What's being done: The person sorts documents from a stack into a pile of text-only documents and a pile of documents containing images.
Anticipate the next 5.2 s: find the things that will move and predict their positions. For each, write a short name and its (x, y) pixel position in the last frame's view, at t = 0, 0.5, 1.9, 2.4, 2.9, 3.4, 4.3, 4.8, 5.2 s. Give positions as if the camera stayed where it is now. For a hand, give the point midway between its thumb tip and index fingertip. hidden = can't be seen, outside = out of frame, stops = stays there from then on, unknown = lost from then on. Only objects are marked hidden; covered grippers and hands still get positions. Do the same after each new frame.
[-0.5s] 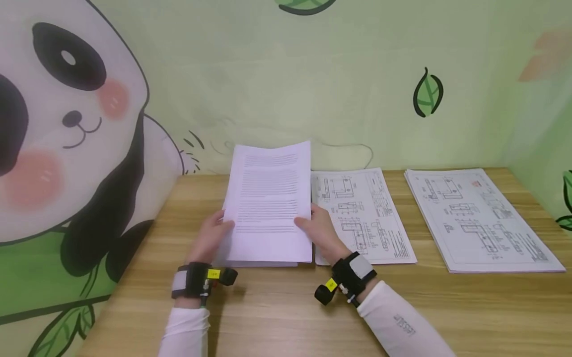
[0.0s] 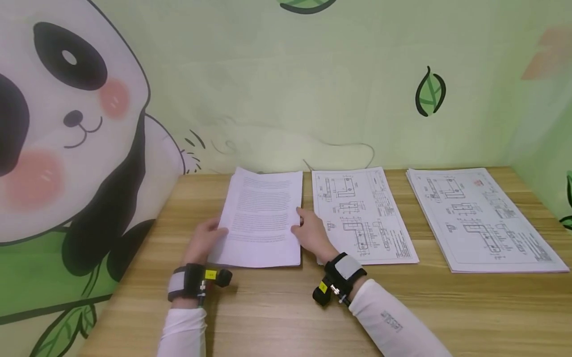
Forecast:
technical drawing sheet with faint red stamp: (476, 217) (476, 217) (476, 217) (476, 217) (476, 217) (476, 217) (467, 217) (464, 217) (458, 216)
left hand: (228, 221) (223, 224) (235, 205) (251, 205) (297, 211) (367, 223) (420, 237) (419, 234) (417, 232)
right hand: (292, 213) (288, 217) (394, 185) (447, 189) (478, 202) (492, 214) (490, 215) (486, 216) unknown

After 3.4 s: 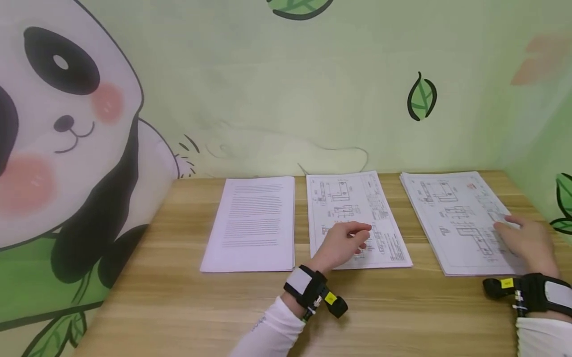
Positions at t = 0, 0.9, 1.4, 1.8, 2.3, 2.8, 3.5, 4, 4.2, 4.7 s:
technical drawing sheet with faint red stamp: (463, 220) (459, 220) (456, 219) (450, 218) (443, 216) (431, 184) (372, 181) (358, 206) (356, 210) (354, 217)
left hand: (361, 226) (414, 240) (413, 237) (411, 235) (401, 231) (380, 213) (327, 206) (314, 216) (312, 219) (309, 222)

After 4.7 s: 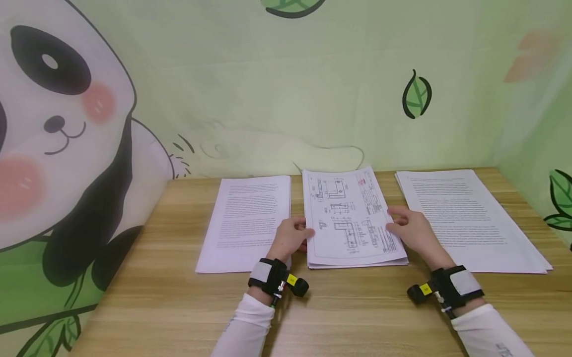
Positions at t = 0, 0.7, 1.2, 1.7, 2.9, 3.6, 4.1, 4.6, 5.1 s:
text-only sheet: (461, 218) (461, 218) (461, 218) (461, 218) (457, 219) (454, 219) (453, 204) (408, 188) (360, 187)
left hand: (306, 221) (304, 222) (311, 219) (325, 222) (413, 235) (416, 236) (402, 227) (356, 220) (319, 205)
right hand: (377, 213) (386, 210) (444, 202) (477, 212) (473, 214) (469, 214) unknown

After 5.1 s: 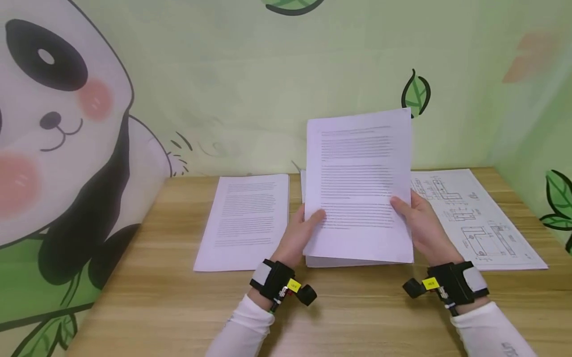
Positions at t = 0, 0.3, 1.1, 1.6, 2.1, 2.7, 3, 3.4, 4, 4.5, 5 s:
text-only sheet: (359, 186) (339, 185) (273, 197) (251, 212) (247, 217) stops
left hand: (318, 204) (298, 203) (236, 207) (216, 220) (211, 220) (208, 220) (207, 215) (223, 206) (264, 203) (321, 208) (402, 236)
right hand: (380, 187) (361, 188) (299, 200) (286, 209) (279, 220) (276, 221) (284, 215) (329, 201) (419, 191) (469, 209) (477, 214)

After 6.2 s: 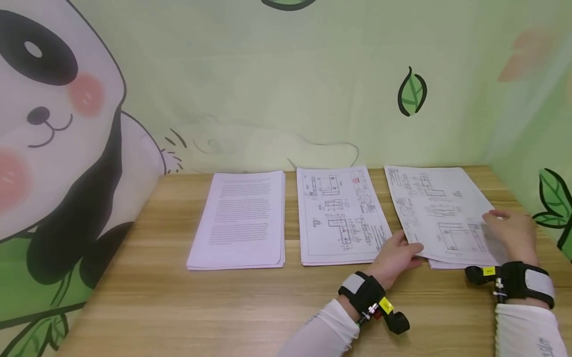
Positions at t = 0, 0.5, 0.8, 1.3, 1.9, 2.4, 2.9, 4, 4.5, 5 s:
technical drawing sheet: (444, 213) (437, 212) (432, 198) (395, 170) (353, 185) (344, 206) (343, 213) stops
left hand: (409, 233) (399, 229) (384, 222) (347, 205) (302, 199) (298, 211) (299, 215) (306, 203) (385, 228) (408, 233)

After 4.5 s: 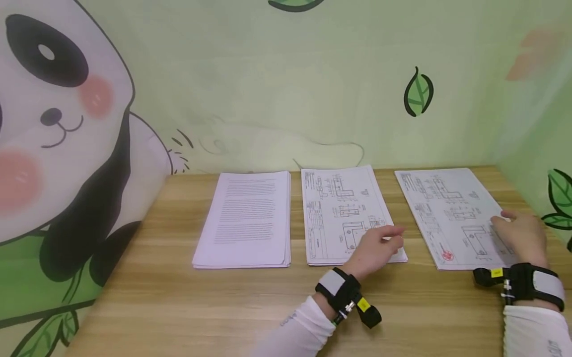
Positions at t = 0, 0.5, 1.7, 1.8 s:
technical drawing sheet with bright red stamp: (459, 215) (458, 216) (428, 188) hidden
left hand: (391, 229) (414, 233) (385, 210) unknown

